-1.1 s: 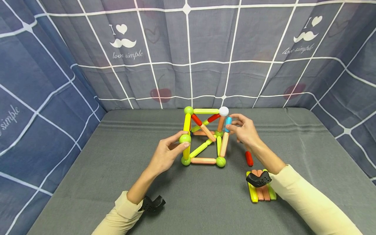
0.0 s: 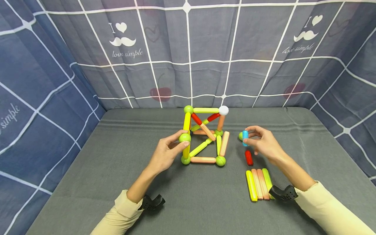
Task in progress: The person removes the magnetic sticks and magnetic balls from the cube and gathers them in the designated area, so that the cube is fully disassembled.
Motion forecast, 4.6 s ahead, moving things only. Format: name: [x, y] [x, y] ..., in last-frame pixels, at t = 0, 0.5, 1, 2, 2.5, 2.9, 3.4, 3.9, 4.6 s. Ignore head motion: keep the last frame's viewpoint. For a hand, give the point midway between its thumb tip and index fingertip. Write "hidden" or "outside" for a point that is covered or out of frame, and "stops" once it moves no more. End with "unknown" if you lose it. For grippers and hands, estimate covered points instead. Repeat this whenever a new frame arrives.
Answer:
short blue magnetic stick: [246, 138] [257, 155] [254, 157] hidden hidden hidden [254, 156] stops
right hand: [244, 136] [254, 153] [253, 156] [228, 142] [222, 139] [221, 138] [220, 137] [218, 136] [222, 137]

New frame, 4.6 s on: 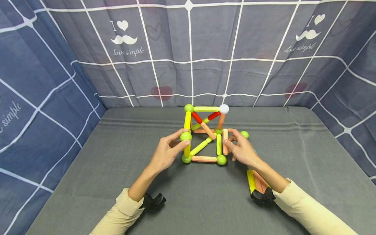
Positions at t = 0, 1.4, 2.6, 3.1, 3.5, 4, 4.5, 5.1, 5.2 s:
long peach magnetic stick: [226, 142] [269, 168] [276, 183] stops
right hand: [223, 136] [265, 161] [271, 172] [264, 161] [232, 152] [215, 148] stops

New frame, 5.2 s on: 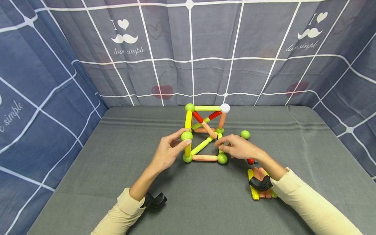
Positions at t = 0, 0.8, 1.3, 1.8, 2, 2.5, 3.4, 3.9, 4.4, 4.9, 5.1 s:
long peach magnetic stick: [209, 130] [209, 130] [208, 135] [210, 139] [213, 140] [244, 152] [284, 177] [284, 182] stops
right hand: [216, 148] [206, 131] [203, 132] [206, 134] [208, 136] [238, 146] [277, 169] [277, 174] [280, 167] [234, 144] [212, 129]

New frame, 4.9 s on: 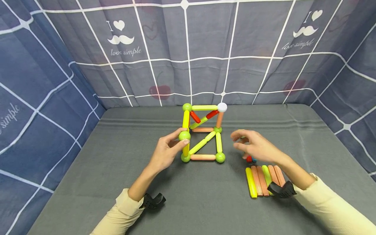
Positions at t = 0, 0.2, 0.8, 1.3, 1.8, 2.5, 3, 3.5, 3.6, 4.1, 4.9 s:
short red magnetic stick: [195, 117] [195, 117] [195, 117] [194, 116] [193, 120] [213, 129] [247, 140] [258, 149] [258, 150] stops
right hand: [231, 143] [209, 129] [193, 121] [194, 118] [193, 118] [210, 126] [244, 138] [257, 147] [257, 148] [257, 151] [251, 148]

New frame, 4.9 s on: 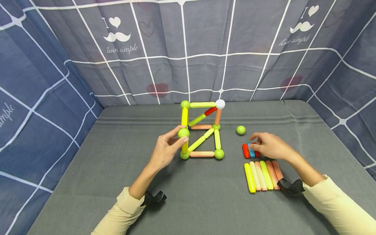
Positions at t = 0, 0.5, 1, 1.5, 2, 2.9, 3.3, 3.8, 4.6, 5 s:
magnetic stick-and-ball cube: [202, 130] [202, 130] [198, 135] [196, 137] [197, 135] [198, 149] stops
green magnetic ball: [183, 134] [184, 134] [185, 143] [187, 146] [198, 144] [223, 148] [222, 148] [224, 146] [230, 148] [232, 142]
long yellow magnetic stick: [184, 147] [184, 147] [186, 157] [187, 158] [198, 157] [221, 160] stops
left hand: [186, 133] [185, 133] [187, 142] [167, 115] [176, 114] [181, 146] stops
right hand: [249, 145] [221, 150] [215, 156] [216, 156] [220, 145] [213, 133] [214, 150] [216, 148] [222, 148] [225, 140]

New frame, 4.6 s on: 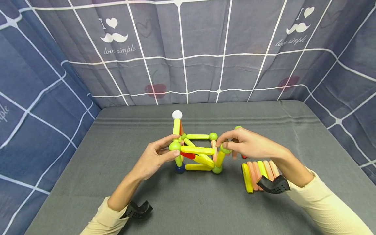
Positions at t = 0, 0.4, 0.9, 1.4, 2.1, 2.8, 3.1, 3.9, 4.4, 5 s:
green magnetic ball: [226, 148] [228, 142] [240, 131] [249, 126] [248, 129] stops
long yellow magnetic stick: [220, 160] [220, 160] [220, 160] [220, 160] [220, 160] [220, 160] [220, 160] [220, 154] [227, 153] [237, 158]
right hand: [219, 148] [222, 141] [237, 129] [247, 125] [247, 129] [246, 127] [225, 150] [214, 162] [218, 154] [232, 154]

